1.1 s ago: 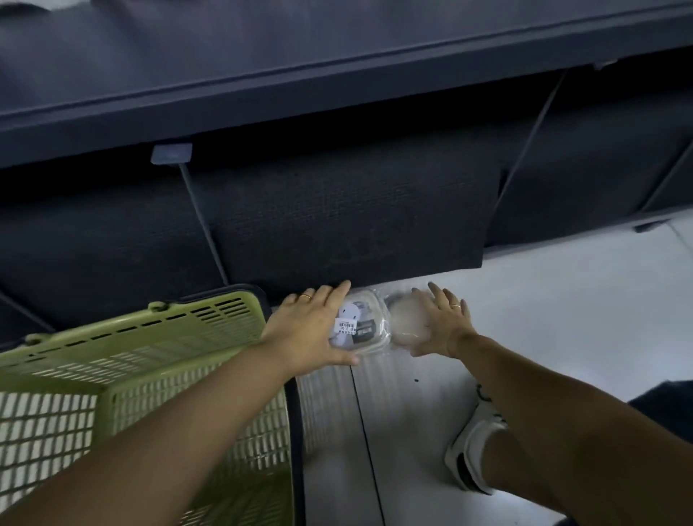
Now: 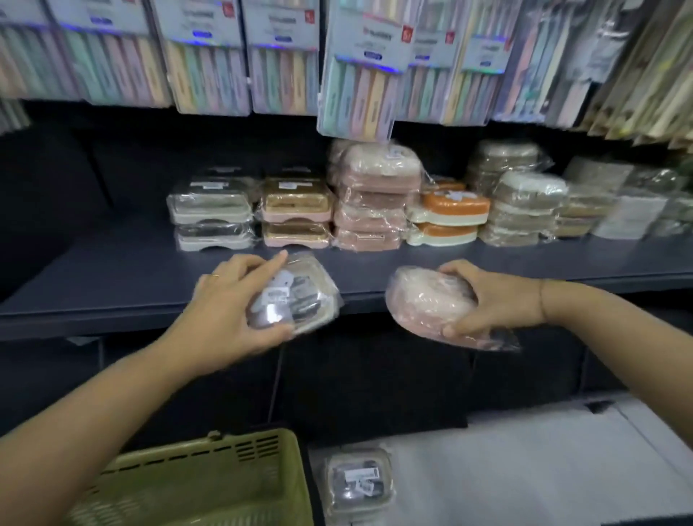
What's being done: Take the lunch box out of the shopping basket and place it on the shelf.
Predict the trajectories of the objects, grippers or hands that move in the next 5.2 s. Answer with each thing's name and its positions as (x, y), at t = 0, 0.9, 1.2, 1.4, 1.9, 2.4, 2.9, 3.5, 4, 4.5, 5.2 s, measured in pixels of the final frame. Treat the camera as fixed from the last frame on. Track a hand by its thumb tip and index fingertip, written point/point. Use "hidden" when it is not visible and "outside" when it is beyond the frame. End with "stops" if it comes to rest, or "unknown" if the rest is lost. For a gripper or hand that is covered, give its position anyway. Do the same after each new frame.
clear-lidded white box in plastic wrap: (295, 295) (227, 276) (215, 263) (211, 178) (222, 166) (199, 173) stops
pink box in plastic wrap: (436, 306) (378, 264) stops
clear-lidded white box in plastic wrap: (357, 480) (357, 480) (357, 480) (357, 480) (357, 480) (357, 480) (362, 475) (354, 485) (441, 478) (426, 482) (294, 311)
clear-lidded white box in plastic wrap: hidden hidden hidden hidden hidden hidden hidden hidden (364, 480) (350, 481) (192, 307)
green shopping basket: (195, 486) (195, 486) (195, 486) (195, 486) (195, 486) (195, 486) (195, 486) outside outside stops
left hand: (291, 328)/(286, 248) (150, 273)/(164, 262) (130, 282)/(153, 264) (125, 282)/(154, 261) (136, 284)/(156, 259) (158, 285)/(152, 271) outside/(375, 501) outside/(278, 507) (377, 508)/(361, 451) (353, 510)/(334, 445) (202, 348)/(184, 260)
right hand: (445, 338)/(433, 275) (255, 284)/(258, 221) (221, 280)/(224, 231) (212, 193)/(231, 148) (224, 165)/(239, 141) (239, 205)/(257, 174) (368, 498)/(377, 437) (355, 513)/(359, 443) (432, 502)/(459, 461) (415, 503)/(444, 466) (297, 336)/(305, 277)

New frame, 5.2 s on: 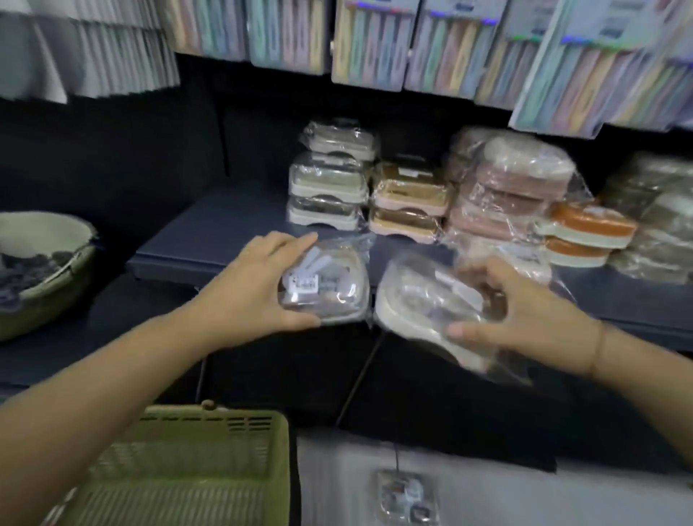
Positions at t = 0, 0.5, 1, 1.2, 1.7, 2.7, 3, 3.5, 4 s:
clear-lidded white box in plastic wrap: (435, 309) (337, 154) stops
clear-lidded white box in plastic wrap: (326, 283) (312, 244) (325, 243) (329, 237) stops
clear-lidded white box in plastic wrap: (406, 497) (406, 497) (406, 497) (406, 497) (406, 497) (385, 523) (383, 508) (337, 202) (323, 197)
left hand: (327, 326)/(316, 233) (314, 263)/(286, 210) (319, 255)/(284, 217) (318, 255)/(292, 229) (314, 252)/(289, 233) (331, 488)/(321, 434) (328, 451)/(317, 413) (274, 264)/(260, 240) (266, 269)/(264, 235)
right hand: (451, 340)/(446, 274) (331, 160)/(349, 126) (316, 211)/(324, 180) (336, 250)/(338, 215) (351, 245)/(370, 207) outside/(388, 485) outside/(376, 464) (327, 231)/(338, 161) (318, 207)/(331, 169)

